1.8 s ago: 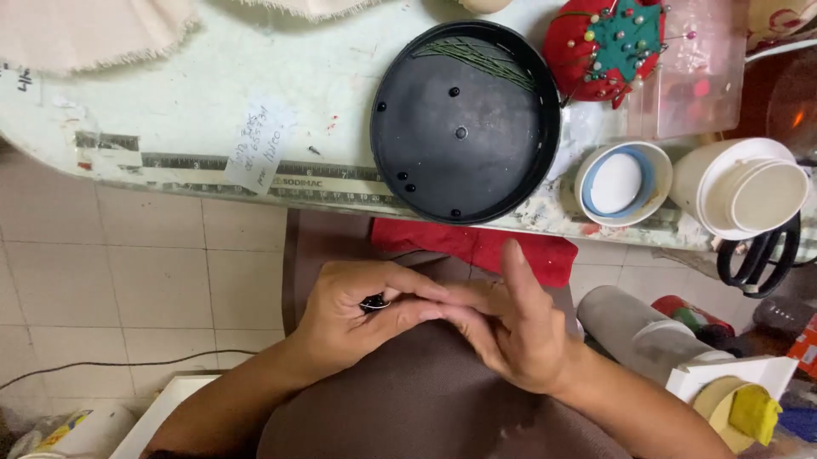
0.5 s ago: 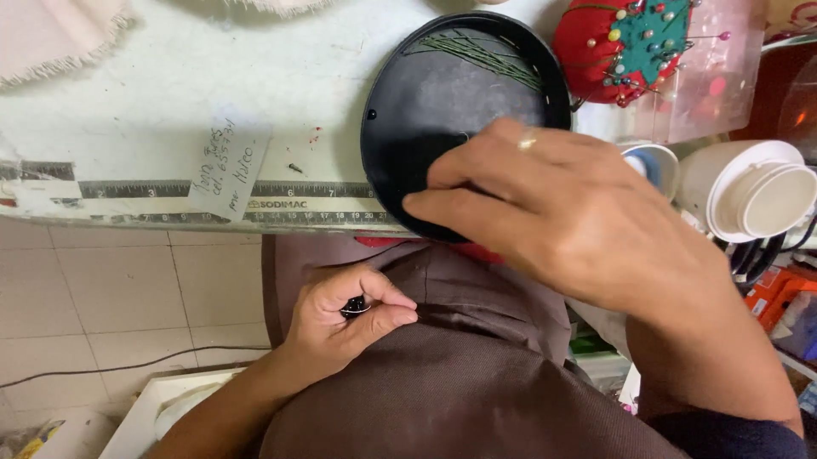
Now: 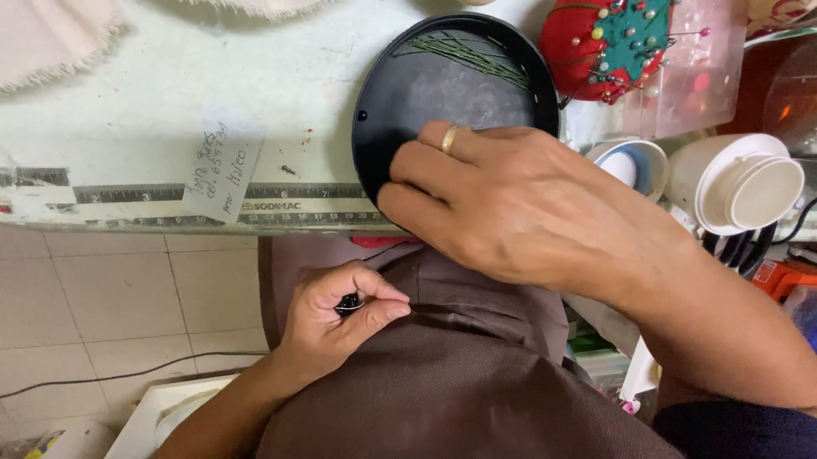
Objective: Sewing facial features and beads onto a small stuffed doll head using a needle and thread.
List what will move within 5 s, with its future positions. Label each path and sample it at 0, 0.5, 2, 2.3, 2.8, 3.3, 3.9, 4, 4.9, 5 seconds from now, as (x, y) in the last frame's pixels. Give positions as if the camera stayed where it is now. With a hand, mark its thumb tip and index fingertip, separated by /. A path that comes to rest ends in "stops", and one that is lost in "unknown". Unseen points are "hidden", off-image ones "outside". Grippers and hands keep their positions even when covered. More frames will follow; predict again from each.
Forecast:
bunch of black beads: (349, 303) (354, 303) (351, 308) (352, 312) (343, 312) (345, 314) (343, 317) (342, 317) (349, 327) (352, 323)
left hand: (405, 306)/(402, 304) (408, 304)/(407, 303) (402, 308)/(400, 307) (405, 309)/(401, 310) (399, 311)/(397, 310) (402, 313)/(397, 311) (397, 316)/(395, 315) (395, 313)/(393, 314) (401, 324)/(398, 321) (403, 319)/(401, 319)
right hand: (422, 177)/(421, 199) (593, 156)/(594, 162) (523, 184)/(564, 180) (506, 200)/(533, 162) (571, 93)/(565, 118) (589, 116)/(571, 131) (629, 118)/(588, 116) (682, 111)/(690, 111) (511, 193)/(572, 190) (501, 191)/(544, 153)

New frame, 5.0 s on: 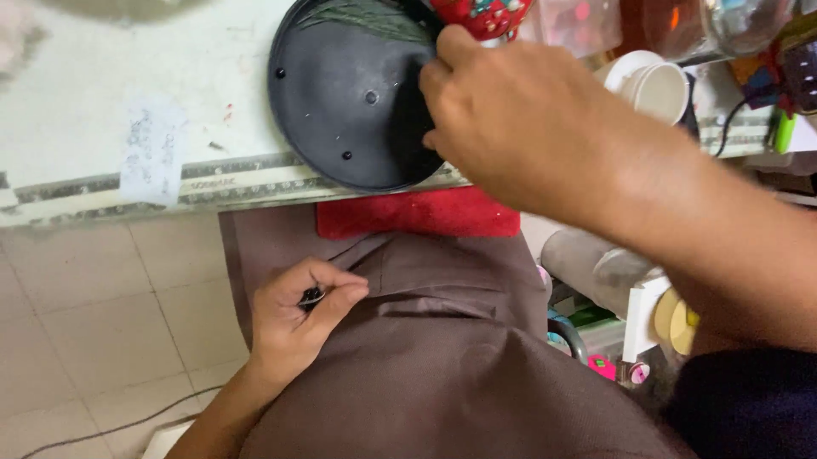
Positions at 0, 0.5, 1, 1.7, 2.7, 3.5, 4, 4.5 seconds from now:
white plastic bottle: (648, 89) (648, 89) (648, 89) (648, 89) (648, 89) (634, 242) (476, 304) (488, 304)
bunch of black beads: (311, 297) (299, 277) (344, 259) (372, 248) (504, 250) (488, 291) (483, 305) (493, 303)
left hand: (361, 286)/(360, 287) (354, 251)/(355, 252) (401, 237)/(401, 258) (424, 221)/(446, 215) (484, 31)/(519, 128) outside/(810, 230) (517, 372)/(491, 261) (514, 338)/(504, 270)
right hand: (424, 143)/(454, 101) (440, 146)/(461, 126) (696, 89)/(698, 82) (527, 217)/(510, 229) (598, 124)/(734, 82) (576, 241)/(688, 191) (528, 273)/(582, 216) (511, 162)/(613, 126)

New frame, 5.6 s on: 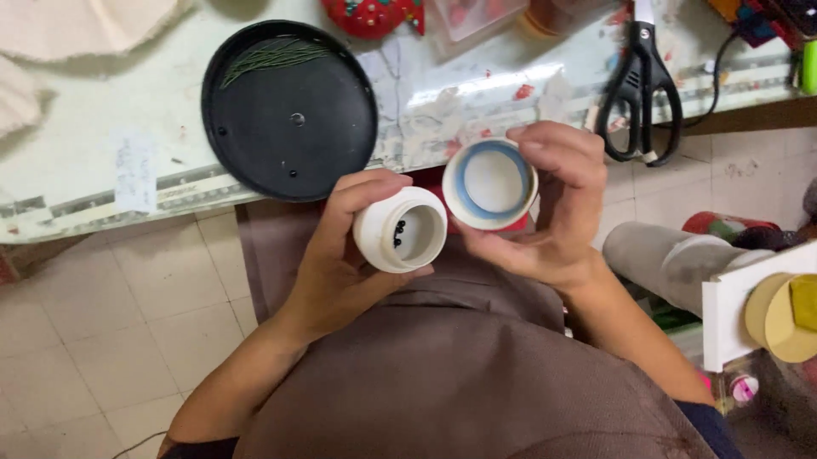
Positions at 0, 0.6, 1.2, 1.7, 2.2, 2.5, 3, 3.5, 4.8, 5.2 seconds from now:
white plastic bottle: (400, 229) (404, 243) (443, 240) (514, 236) (563, 240) (636, 259) hidden hidden hidden hidden
white and blue bottle cap: (490, 184) (492, 204) (501, 250) (547, 241) (661, 271) (682, 279) hidden hidden hidden hidden
left hand: (427, 270)/(394, 192) (436, 287)/(409, 199) (464, 284)/(466, 207) (513, 245)/(540, 229) (571, 286)/(581, 212) (619, 295)/(666, 238) (600, 327)/(632, 300) (417, 355)/(412, 309) unknown
right hand: (461, 219)/(534, 152) (477, 256)/(526, 160) (520, 273)/(488, 236) (557, 226)/(539, 215) (646, 304)/(649, 259) (671, 316)/(688, 240) unknown

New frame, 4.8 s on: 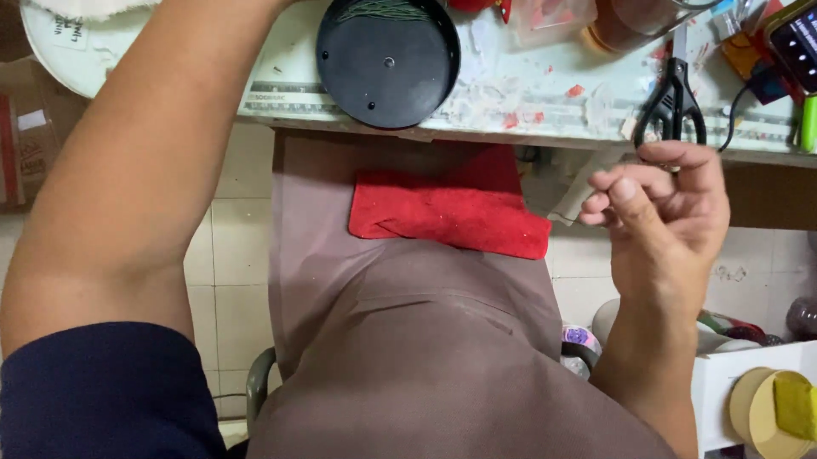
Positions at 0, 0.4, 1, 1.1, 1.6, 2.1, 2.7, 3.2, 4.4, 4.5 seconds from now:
stuffed beige doll head: hidden outside (456, 179) (455, 191) (465, 186) (462, 189) (460, 191) (448, 180) (450, 188) (451, 189)
sewing needle with dark thread: hidden hidden (524, 255) (522, 261) (521, 253) (520, 257) (523, 262) (523, 264) (508, 266) (510, 266)
right hand: (625, 178)/(646, 155) (686, 200)/(683, 196) (550, 278)/(559, 273) (550, 277)/(559, 273) (557, 268)/(549, 263) (547, 275)/(552, 263) (554, 286)/(557, 274) (547, 286)/(556, 285) (531, 277)/(527, 284) (531, 275)/(527, 283)

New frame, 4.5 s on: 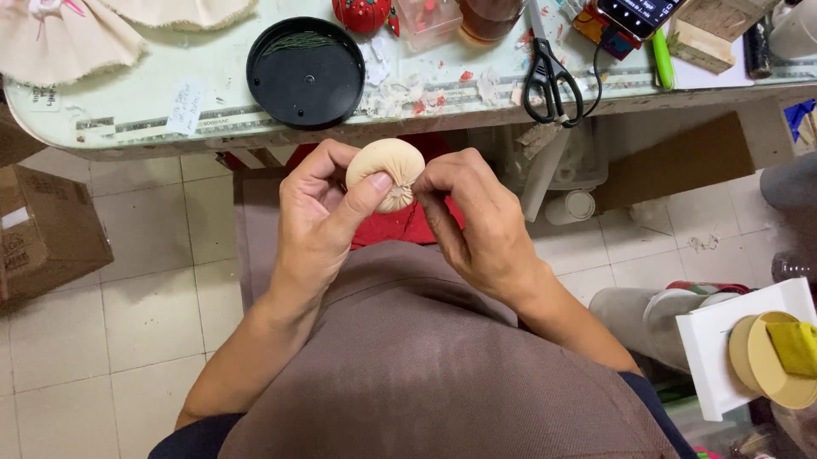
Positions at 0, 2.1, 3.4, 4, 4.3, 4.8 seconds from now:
stuffed beige doll head: (386, 175) (388, 180) (402, 191) (405, 194) stops
sewing needle with dark thread: (412, 189) hidden (425, 204) (429, 206) (429, 210) (442, 206)
left hand: (388, 176)/(382, 168) (392, 185)/(374, 178) (406, 198)/(391, 189) (419, 204)/(404, 191) (424, 207)/(409, 191) (429, 207)/(409, 187)

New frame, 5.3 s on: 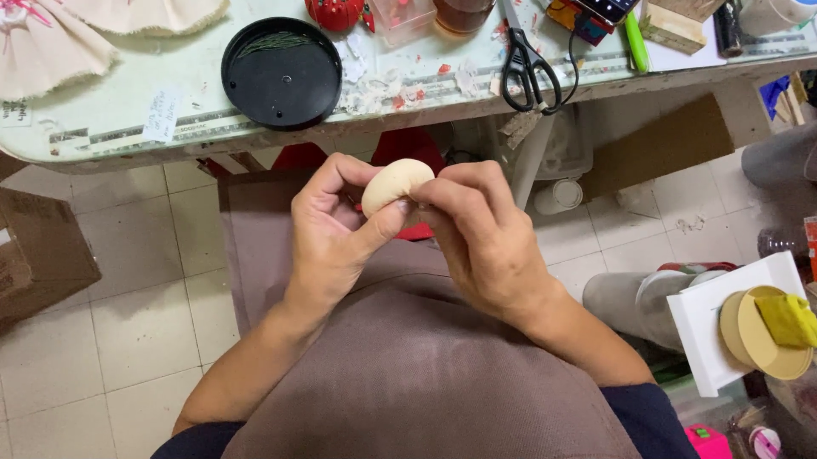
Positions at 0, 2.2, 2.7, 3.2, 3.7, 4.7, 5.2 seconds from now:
stuffed beige doll head: (398, 189) (371, 183) (368, 179) (369, 180) (377, 181) (447, 201) (447, 200)
left hand: (410, 207)/(386, 181) (375, 193)/(353, 177) (369, 185)/(348, 168) (375, 192)/(348, 171) (392, 202)/(359, 172) (442, 229)/(435, 193) (441, 224)/(437, 169)

